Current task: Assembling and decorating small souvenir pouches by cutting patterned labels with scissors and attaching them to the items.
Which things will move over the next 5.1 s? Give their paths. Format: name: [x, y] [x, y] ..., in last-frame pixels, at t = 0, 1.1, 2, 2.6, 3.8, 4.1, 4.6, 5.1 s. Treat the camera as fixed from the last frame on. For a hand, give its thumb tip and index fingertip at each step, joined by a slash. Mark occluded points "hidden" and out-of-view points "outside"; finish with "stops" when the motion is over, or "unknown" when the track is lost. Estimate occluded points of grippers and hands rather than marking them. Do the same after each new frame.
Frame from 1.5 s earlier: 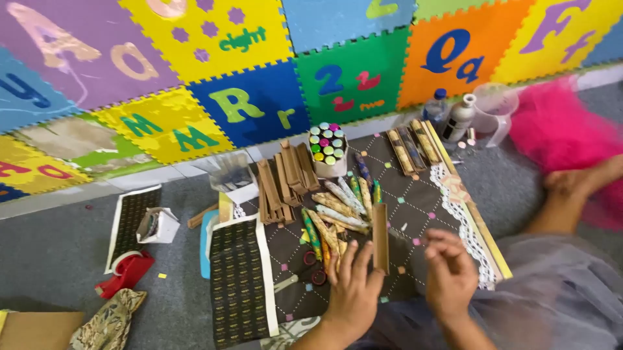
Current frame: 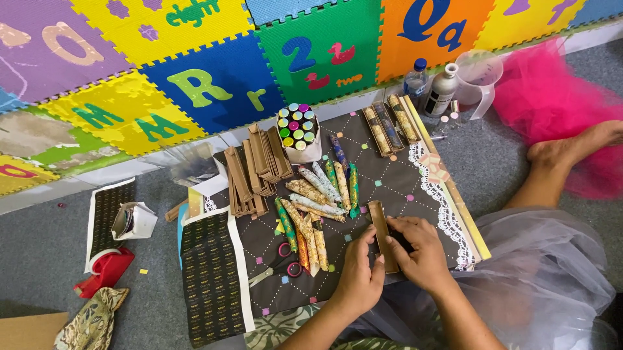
rolled yellow patterned pouch: [298, 222] [298, 222] [298, 222] [298, 222] [301, 234] [366, 269] [383, 273] [386, 241]
left hand: [380, 258]/[374, 230] [382, 257]/[379, 233] [375, 253]/[371, 227] [374, 251]/[366, 225] [293, 252]/[291, 239] [351, 283]/[353, 269] [366, 283]/[377, 275] [375, 284]/[353, 256]
right hand: [389, 239]/[388, 219] [386, 241]/[378, 227] [397, 234]/[389, 218] [401, 236]/[393, 228] [401, 234]/[399, 225] [378, 282]/[379, 246] [395, 264]/[396, 234] [392, 231]/[397, 211]

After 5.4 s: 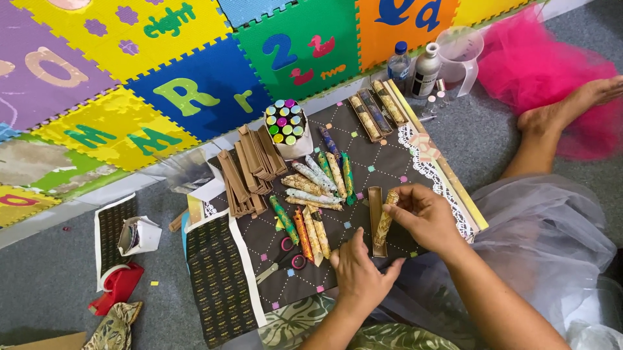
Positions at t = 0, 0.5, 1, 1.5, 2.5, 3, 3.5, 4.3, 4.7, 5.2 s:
rolled yellow patterned pouch: [386, 221] [382, 223] [376, 225] stops
left hand: [401, 260]/[360, 230] [386, 252]/[363, 228] [387, 252]/[364, 229] [386, 253]/[363, 230] [387, 251]/[363, 229] [387, 252]/[364, 231] [388, 252]/[366, 230] [388, 251]/[366, 231] [392, 251]/[367, 231] [388, 256]/[377, 239]
right hand: [387, 208]/[391, 197] [381, 209]/[384, 200] [373, 216]/[374, 207] [370, 212]/[368, 196] [372, 207]/[370, 192] [372, 209]/[370, 190] [371, 210]/[371, 193] [385, 200]/[383, 190] [393, 200]/[387, 192] [457, 181]/[413, 181]

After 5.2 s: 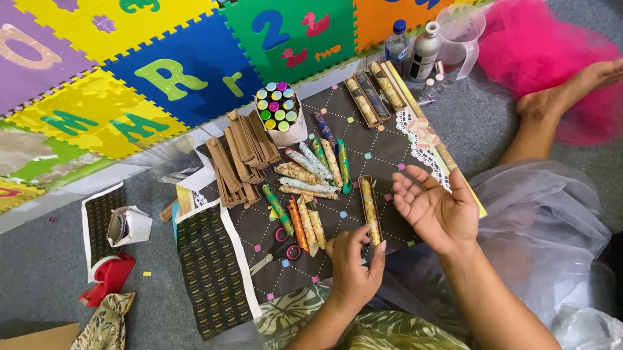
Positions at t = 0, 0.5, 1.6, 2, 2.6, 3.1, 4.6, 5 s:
black and pink scissors: [276, 251] [276, 251] [292, 264] [298, 270] [318, 272] [327, 276] outside [366, 336]
black and gold label sheet: [216, 268] [216, 268] [216, 268] [216, 268] [223, 267] [162, 287] [242, 283] [252, 275]
left hand: [382, 246]/[371, 228] [366, 252]/[370, 242] [304, 266]/[293, 246] [304, 276]/[299, 251] [206, 279]/[190, 276] [156, 310]/[154, 313] [234, 324]/[206, 290] [241, 315]/[224, 288]
right hand: [455, 168]/[409, 168] [370, 251]/[372, 246] [340, 287]/[337, 282] [326, 293]/[309, 270] [339, 289]/[330, 272] [343, 307]/[347, 268] outside/[356, 339] outside/[365, 327]

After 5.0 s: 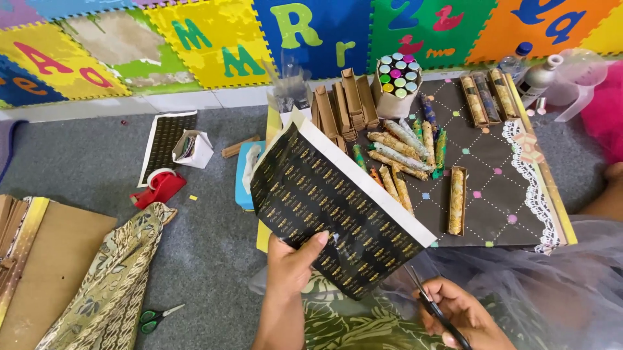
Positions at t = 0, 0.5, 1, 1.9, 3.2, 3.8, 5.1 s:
black and pink scissors: [428, 301] [428, 304] [422, 304] [419, 304] [412, 303] stops
black and gold label sheet: [338, 207] [343, 217] [348, 222] [349, 222] [338, 219] [338, 218] [353, 226]
left hand: [325, 234]/[314, 207] [327, 238]/[318, 211] [333, 242]/[324, 210] [335, 243]/[326, 213] [327, 244]/[320, 216] [327, 245]/[320, 219] [341, 257]/[334, 222]
right hand: [436, 332]/[418, 299] [442, 337]/[418, 301] [433, 336]/[417, 306] [427, 337]/[413, 305] [420, 334]/[411, 307] [421, 331]/[412, 308] [418, 338]/[410, 308]

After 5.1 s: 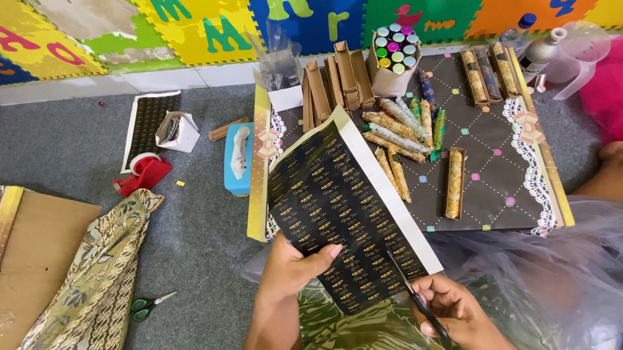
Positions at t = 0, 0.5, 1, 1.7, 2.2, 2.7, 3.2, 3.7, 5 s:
black and pink scissors: [410, 288] [408, 288] [406, 288] [439, 300] [446, 224] [449, 168] [413, 191] [356, 268] [339, 257]
black and gold label sheet: [350, 214] [345, 212] [344, 211] [321, 211] [369, 265] [362, 164] [354, 172] [357, 174] [359, 174]
left hand: [337, 248]/[330, 211] [334, 247]/[329, 217] [333, 245]/[324, 213] [307, 236]/[298, 208] [349, 291]/[370, 265] [337, 257]/[347, 231] [325, 232]/[324, 233] [318, 235]/[316, 227] [318, 236]/[316, 226]
right hand: [417, 326]/[408, 295] [414, 319]/[408, 293] [411, 319]/[406, 293] [449, 335]/[430, 304] [409, 253]/[420, 231] [410, 163]/[434, 162] [399, 211]/[410, 186] [352, 292]/[359, 278] [336, 275]/[340, 264]

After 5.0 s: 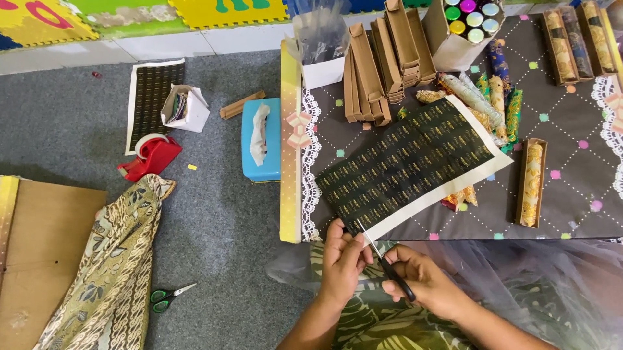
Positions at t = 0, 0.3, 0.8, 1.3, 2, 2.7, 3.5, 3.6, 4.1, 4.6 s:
black and pink scissors: [385, 262] [383, 262] [384, 262] [383, 261] [382, 261] [382, 262] [381, 258] [380, 258] [380, 259] [399, 274]
left hand: [361, 238]/[356, 226] [361, 239]/[357, 221] [361, 241]/[353, 219] [360, 240]/[352, 219] [360, 241]/[352, 220] [359, 240]/[352, 220] [359, 240]/[353, 221] [359, 240]/[352, 221] [359, 241]/[353, 221] [351, 249]/[350, 234]
right hand: [384, 285]/[384, 269] [383, 284]/[385, 269] [384, 285]/[386, 270] [383, 286]/[387, 272] [383, 288]/[386, 273] [383, 288]/[385, 274] [380, 282]/[383, 270] [379, 283]/[382, 271] [379, 283]/[382, 270] [401, 303]/[404, 289]

